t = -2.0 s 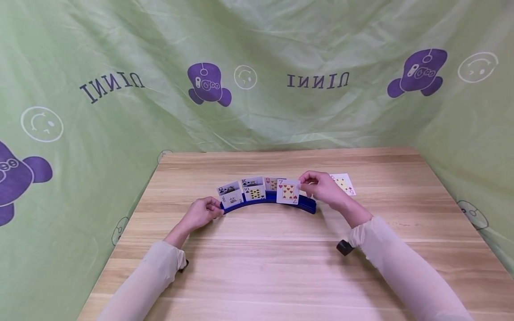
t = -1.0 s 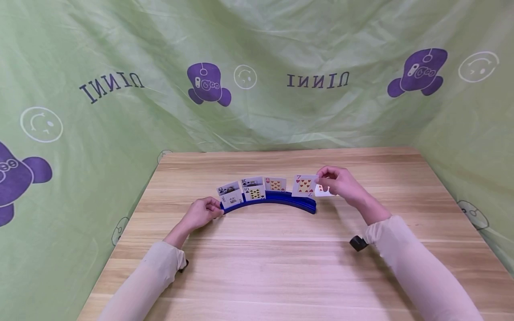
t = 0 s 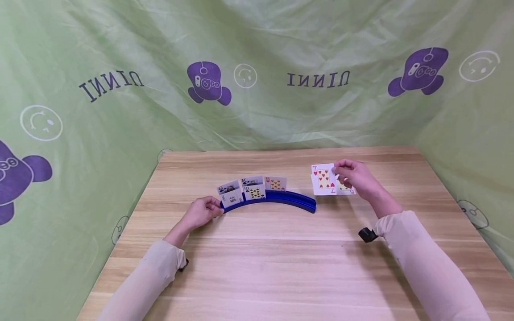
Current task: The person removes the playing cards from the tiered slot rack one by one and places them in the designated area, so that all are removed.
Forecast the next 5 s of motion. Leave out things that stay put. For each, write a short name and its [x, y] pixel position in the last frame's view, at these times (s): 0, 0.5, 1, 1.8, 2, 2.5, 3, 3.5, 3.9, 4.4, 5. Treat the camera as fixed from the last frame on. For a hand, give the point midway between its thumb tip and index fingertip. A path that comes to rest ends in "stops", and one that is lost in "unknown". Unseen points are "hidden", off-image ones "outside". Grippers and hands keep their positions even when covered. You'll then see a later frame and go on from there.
seven of hearts playing card: [324, 179] [334, 177] [344, 176] [357, 177] [359, 178] [363, 180] stops
right hand: [335, 170] [343, 167] [353, 165] [364, 166] [366, 166] [370, 168] [373, 170] [368, 170] [360, 169] [351, 169] [342, 170]

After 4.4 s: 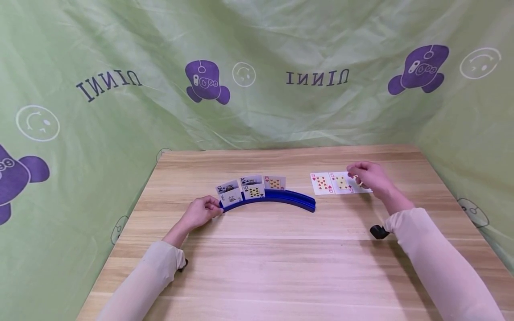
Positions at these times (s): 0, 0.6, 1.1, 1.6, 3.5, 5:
right hand: [350, 168] [342, 169] [334, 172] [326, 174] [295, 179] [289, 177]

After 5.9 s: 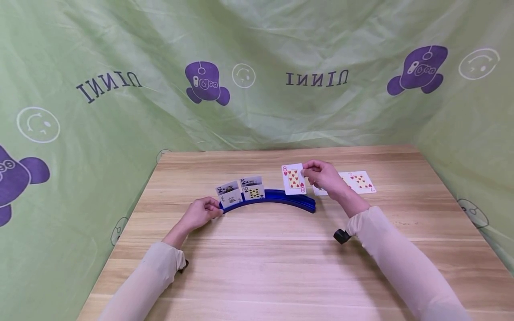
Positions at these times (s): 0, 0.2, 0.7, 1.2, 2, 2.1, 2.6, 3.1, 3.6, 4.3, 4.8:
ten of hearts playing card: [294, 179] [298, 179] [312, 176] [325, 175] [348, 173] [353, 173] [368, 175] [379, 177] [383, 179] [380, 182] [380, 182]
right hand: [303, 171] [307, 170] [321, 167] [336, 166] [358, 164] [362, 164] [376, 165] [385, 166] [392, 167] [389, 169] [373, 166]

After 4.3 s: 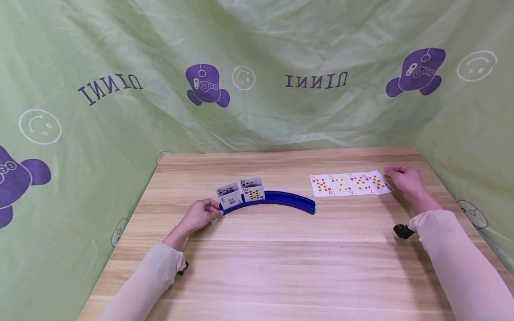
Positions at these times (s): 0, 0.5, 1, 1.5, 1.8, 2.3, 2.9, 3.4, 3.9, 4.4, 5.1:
right hand: [388, 170] [373, 167] [360, 166] [348, 167] [339, 169] [328, 172] [313, 176] [302, 179] [293, 183] [283, 186] [272, 190]

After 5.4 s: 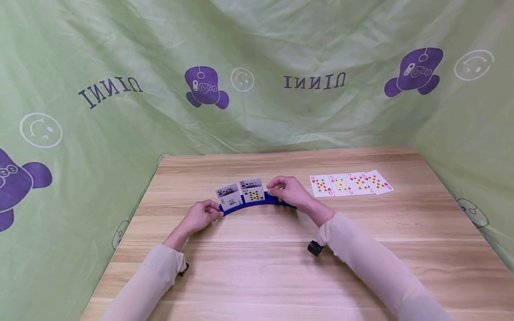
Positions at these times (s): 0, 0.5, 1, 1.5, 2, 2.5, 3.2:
ten of spades playing card: [254, 194] [254, 194] [254, 195] [255, 195] [262, 196] [271, 197] [284, 193]
right hand: [268, 191] [264, 192] [263, 192] [264, 191] [266, 187] [276, 186] [290, 182]

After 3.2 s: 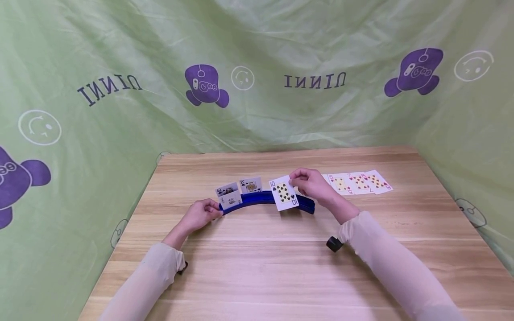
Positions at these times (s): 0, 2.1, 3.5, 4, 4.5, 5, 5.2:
ten of spades playing card: [284, 193] [327, 194] [331, 211] stops
right hand: [290, 182] [337, 185] [344, 199] [332, 193] [318, 187] [306, 187] [301, 186]

